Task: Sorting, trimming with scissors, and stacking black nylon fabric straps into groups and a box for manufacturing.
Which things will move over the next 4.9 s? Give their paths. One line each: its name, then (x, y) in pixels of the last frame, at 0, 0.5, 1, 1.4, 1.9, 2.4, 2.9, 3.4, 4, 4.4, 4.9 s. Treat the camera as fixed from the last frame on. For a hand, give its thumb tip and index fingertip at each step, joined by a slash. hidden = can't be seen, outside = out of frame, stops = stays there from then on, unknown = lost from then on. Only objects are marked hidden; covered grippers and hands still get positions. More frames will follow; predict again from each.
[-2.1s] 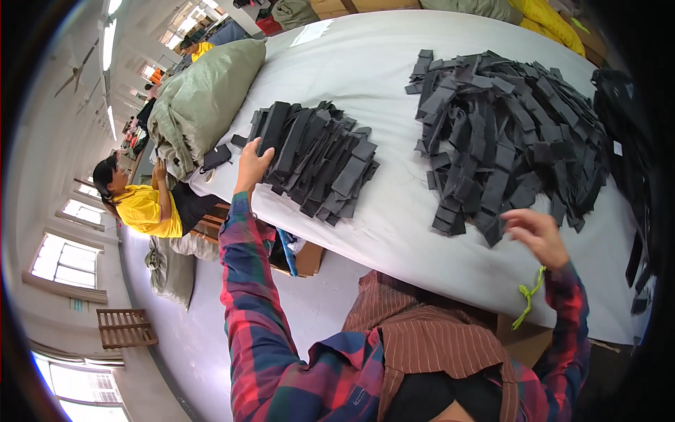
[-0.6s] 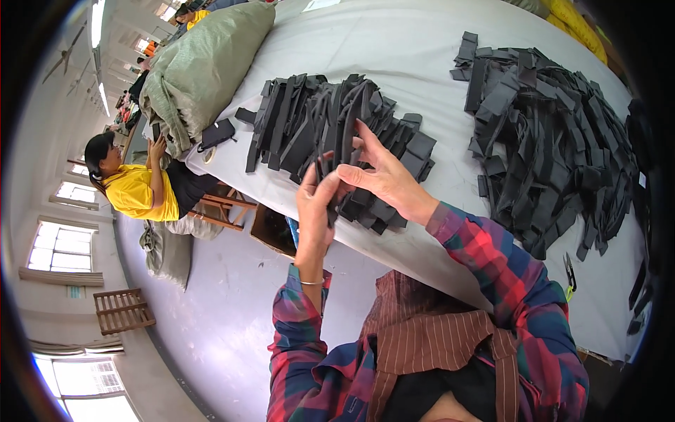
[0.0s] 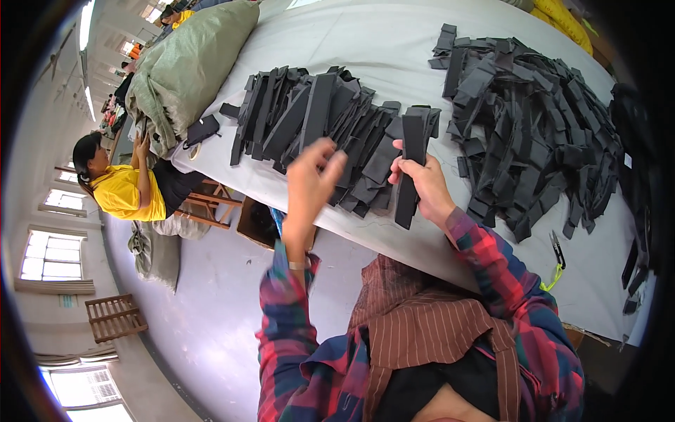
bundle of black nylon straps: (412, 160) (408, 168) (407, 182) (426, 189) (414, 184) (402, 173) (427, 187) (460, 212) (453, 207) (433, 213) (461, 209)
left hand: (346, 164)/(330, 144) (321, 130)/(295, 99) (406, 207)/(398, 174) (329, 136)/(318, 128) (342, 144)/(333, 130) (379, 170)/(375, 160) (367, 159)/(371, 158) (387, 186)/(366, 166) (354, 154)/(332, 137) (403, 225)/(395, 184) (364, 156)/(343, 134)
right hand: (399, 164)/(392, 150) (397, 175)/(391, 159) (391, 178)/(387, 161) (416, 185)/(411, 189) (403, 180)/(397, 176) (395, 166)/(387, 161) (416, 188)/(408, 173) (453, 222)/(444, 205) (450, 212)/(442, 196) (443, 216)/(427, 202) (463, 202)/(455, 192)

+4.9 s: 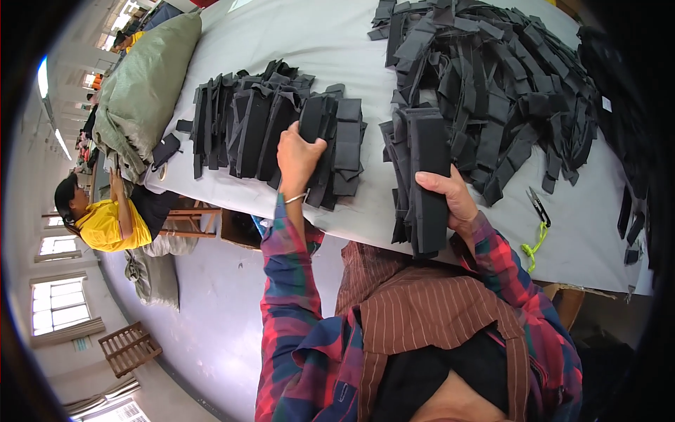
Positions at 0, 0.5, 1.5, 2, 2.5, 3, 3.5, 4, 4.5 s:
bundle of black nylon straps: (422, 179) (409, 169) (432, 174) (430, 181) (415, 181) (405, 177) (422, 184) (416, 188) (414, 189)
left hand: (319, 140)/(296, 121) (322, 159)/(318, 140) (299, 142)/(283, 129) (315, 170)/(292, 148) (327, 176)/(325, 154) (415, 212)/(370, 172) (361, 148)/(329, 120) (333, 167)/(307, 145) (326, 161)/(330, 156)
right hand: (421, 172)/(414, 162) (400, 165)/(396, 156) (434, 172)/(429, 161) (430, 183)/(424, 168) (413, 182)/(407, 169) (401, 194)/(399, 156) (429, 176)/(426, 152) (423, 184)/(416, 157) (416, 184)/(415, 160)

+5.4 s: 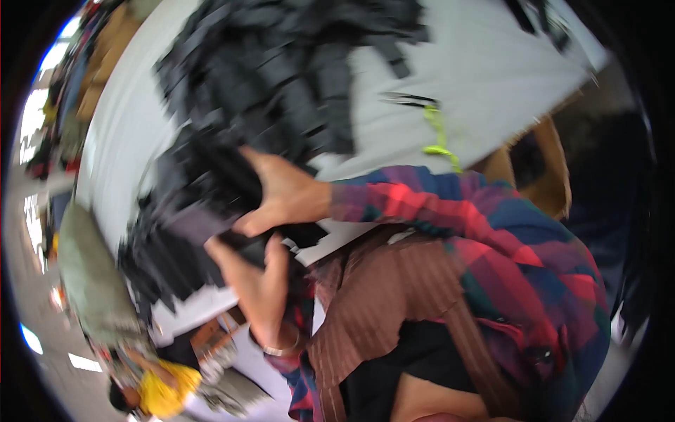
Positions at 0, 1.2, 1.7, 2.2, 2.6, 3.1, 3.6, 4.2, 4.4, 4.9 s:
bundle of black nylon straps: (216, 195) (517, 153) (519, 151) (519, 151) (519, 151) (519, 151) hidden hidden hidden hidden
bundle of black nylon straps: hidden hidden hidden hidden hidden hidden hidden (208, 223) (208, 227) (227, 234)
left hand: (271, 238)/(218, 218) (404, 189)/(402, 164) (339, 214)/(333, 194) (344, 214)/(339, 196) (348, 213)/(342, 197) (337, 232)/(332, 214) (293, 258)/(288, 239) (224, 231)/(206, 233) (221, 229)/(198, 231) (233, 245)/(222, 234)
right hand: (238, 229)/(216, 159) (514, 164)/(520, 147) (473, 190)/(474, 167) (456, 198)/(460, 172) (479, 166)/(482, 150) (480, 178)/(481, 170) (469, 156)/(470, 152) (304, 155)/(291, 168) (247, 220)/(243, 229) (231, 235)/(225, 207)

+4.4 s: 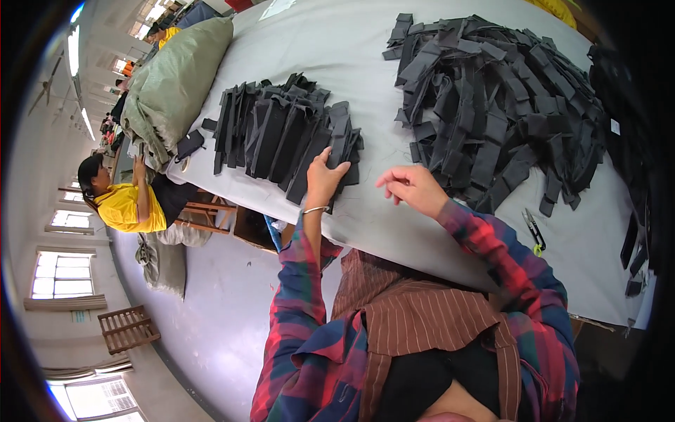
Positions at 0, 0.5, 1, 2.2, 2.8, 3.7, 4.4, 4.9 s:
bundle of black nylon straps: (342, 153) (354, 174) (400, 183) (389, 185) (379, 188) (441, 172) (418, 186) (407, 195)
left hand: (349, 165)/(328, 146) (353, 185)/(346, 169) (382, 181)/(374, 167) (329, 181)/(315, 168) (355, 193)/(354, 179) (363, 266)/(350, 242) (297, 150)/(288, 135) (305, 158)/(288, 142)
right hand: (391, 186)/(380, 186) (355, 178)/(368, 156) (392, 173)/(388, 170) (382, 182)/(379, 174) (372, 183)/(370, 173) (432, 151)/(428, 145) (408, 171)/(404, 166) (397, 187)/(394, 182)

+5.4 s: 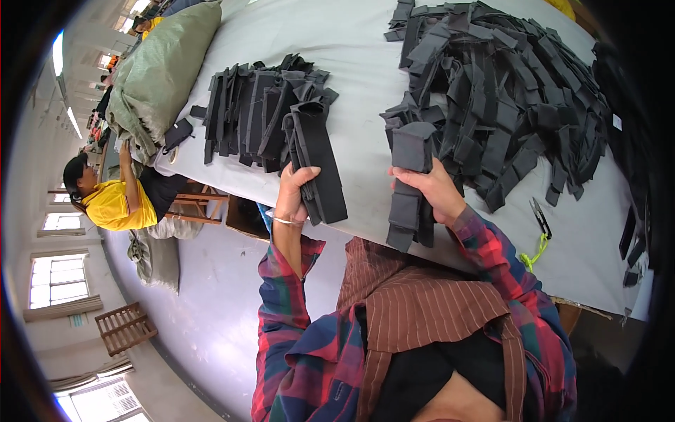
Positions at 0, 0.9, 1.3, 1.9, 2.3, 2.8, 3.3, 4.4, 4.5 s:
bundle of black nylon straps: (411, 183) (415, 182) (414, 183) (409, 183) (397, 178) (410, 179) (411, 177) (381, 178) (385, 175)
left hand: (317, 171)/(321, 157) (359, 168)/(358, 149) (295, 124)/(287, 127) (283, 140)/(277, 138) (387, 193)/(376, 160) (307, 136)/(290, 118) (309, 133)/(298, 124) (362, 155)/(366, 145) (352, 146)/(378, 142)
right hand: (398, 171)/(397, 165) (409, 166)/(404, 155) (409, 171)/(404, 160) (404, 170)/(399, 159) (381, 179)/(378, 168) (407, 166)/(401, 156) (411, 164)/(403, 155) (377, 192)/(372, 156) (370, 201)/(377, 151)

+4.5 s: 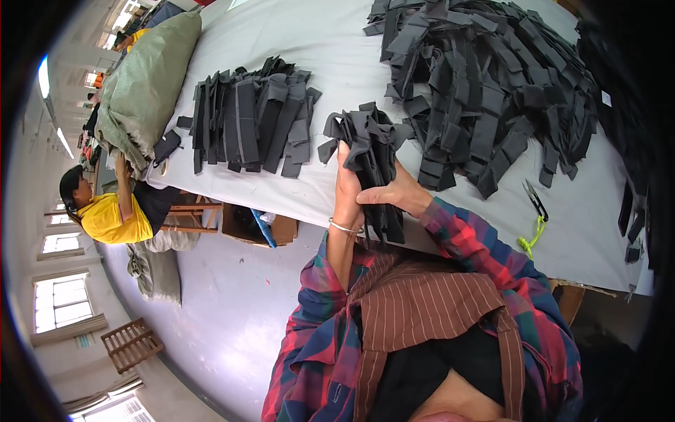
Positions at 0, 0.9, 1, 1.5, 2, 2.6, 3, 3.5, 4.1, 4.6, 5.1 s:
bundle of black nylon straps: (371, 171) (395, 162) (394, 165) (379, 180) (394, 166) (391, 170) (385, 170) (388, 166) (391, 171) stops
left hand: (335, 144)/(363, 138) (343, 178)/(321, 157) (343, 182)/(321, 163) (350, 166)/(343, 154) (266, 123)/(242, 111) (281, 132)/(268, 111) (311, 146)/(322, 148) (363, 161)/(362, 144) (280, 126)/(259, 105) (263, 137)/(252, 134) (325, 133)/(314, 124)
right hand: (358, 199)/(362, 148) (400, 159)/(381, 144) (402, 162)/(376, 154) (389, 182)/(375, 182) (403, 159)/(383, 162) (398, 167)/(384, 168) (387, 167)/(377, 160) (374, 170)/(373, 151) (393, 167)/(388, 150) (390, 167)/(385, 152) (398, 167)/(392, 151)

